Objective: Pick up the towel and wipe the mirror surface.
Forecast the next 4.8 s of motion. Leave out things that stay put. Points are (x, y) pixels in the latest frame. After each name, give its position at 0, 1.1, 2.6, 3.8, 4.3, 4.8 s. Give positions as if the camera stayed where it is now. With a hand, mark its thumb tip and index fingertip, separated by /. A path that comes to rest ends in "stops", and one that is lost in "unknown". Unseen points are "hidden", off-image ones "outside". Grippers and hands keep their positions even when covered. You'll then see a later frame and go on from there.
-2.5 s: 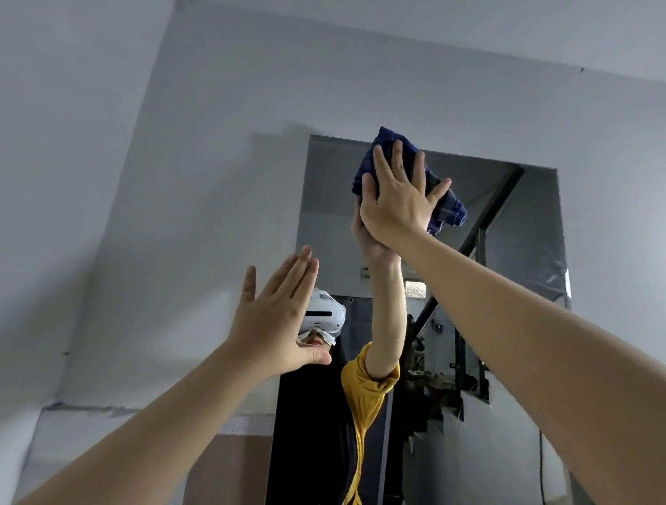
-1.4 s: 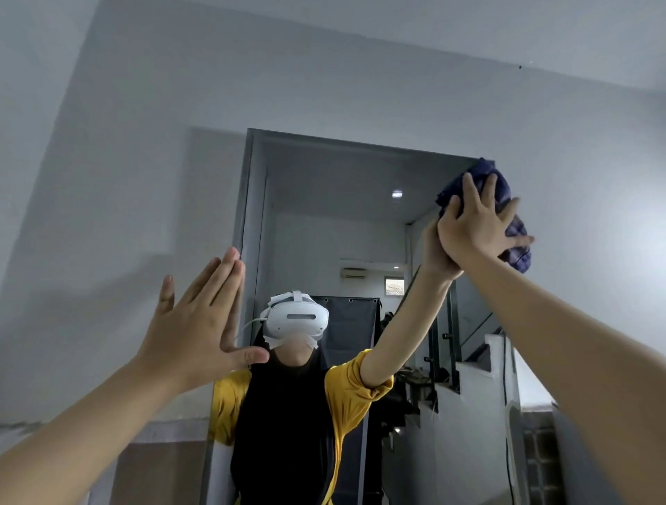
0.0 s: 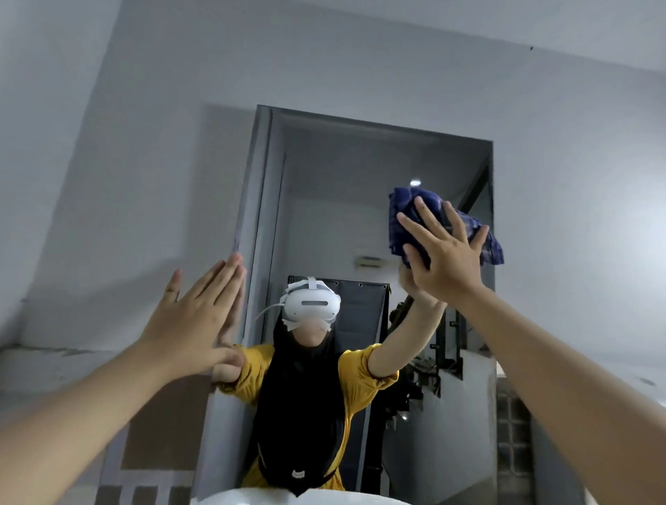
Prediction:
blue plaid towel: (439, 224) (281, 253) (255, 339) (364, 442) (281, 470) outside
left hand: (254, 361)/(240, 268) (219, 426)/(216, 333) outside/(206, 418) outside/(203, 430) outside/(193, 449) outside/(192, 448)
right hand: (406, 243)/(400, 215) (251, 285)/(235, 254) (218, 378)/(212, 342) (322, 439)/(349, 405) outside/(236, 469) outside/(432, 484)

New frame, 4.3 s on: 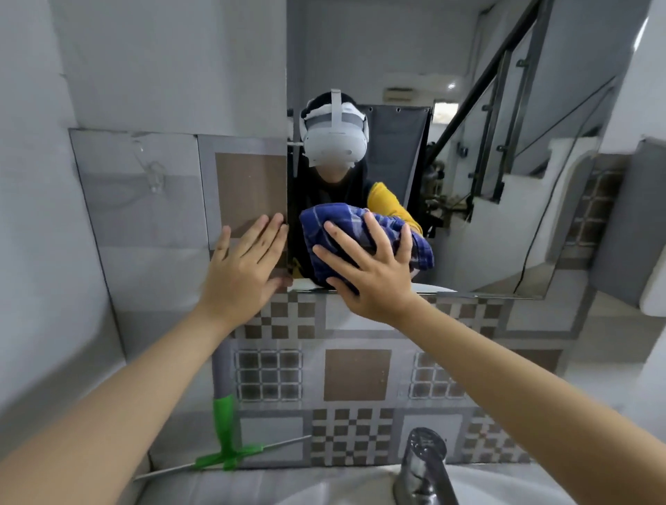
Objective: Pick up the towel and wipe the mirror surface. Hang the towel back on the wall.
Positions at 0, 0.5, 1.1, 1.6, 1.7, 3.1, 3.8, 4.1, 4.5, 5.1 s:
blue plaid towel: (362, 239) (507, 271) (363, 267) (294, 276) (284, 272) (149, 201) (150, 203) (157, 196) (151, 220) (152, 198)
left hand: (279, 273)/(280, 225) (291, 273)/(279, 223) (257, 270)/(245, 218) (233, 248)/(224, 237) (237, 250)/(230, 241) (77, 140)/(112, 146) (89, 155)/(117, 131) (85, 136)/(117, 124) (123, 156)/(128, 138) (97, 122)/(117, 116)
right hand: (333, 266)/(322, 238) (474, 282)/(497, 251) (326, 281)/(342, 250) (287, 299)/(268, 276) (285, 298)/(268, 269) (182, 149)/(156, 128) (179, 144)/(153, 131) (181, 143)/(158, 130) (142, 149)/(144, 135) (170, 125)/(152, 128)

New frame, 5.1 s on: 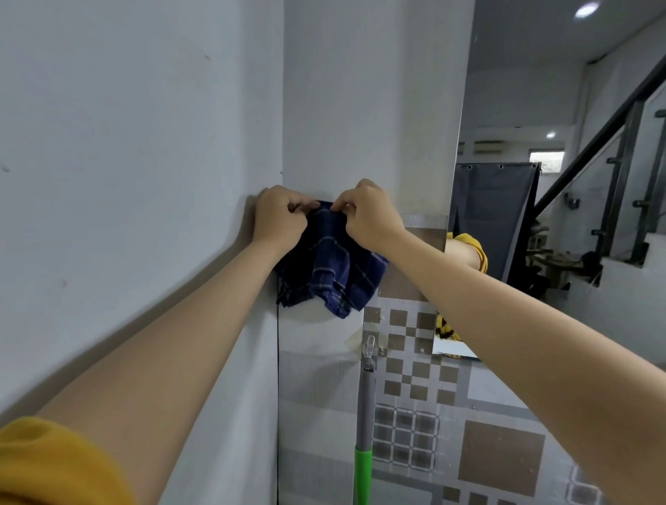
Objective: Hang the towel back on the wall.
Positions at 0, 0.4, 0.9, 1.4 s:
blue plaid towel: (329, 260) (329, 272) stops
left hand: (303, 205)/(315, 200) (323, 218)/(329, 208) (327, 235)/(328, 219) (321, 236)/(330, 214)
right hand: (351, 205)/(335, 207) (333, 218)/(330, 222) (335, 234)/(331, 219) (335, 232)/(331, 215)

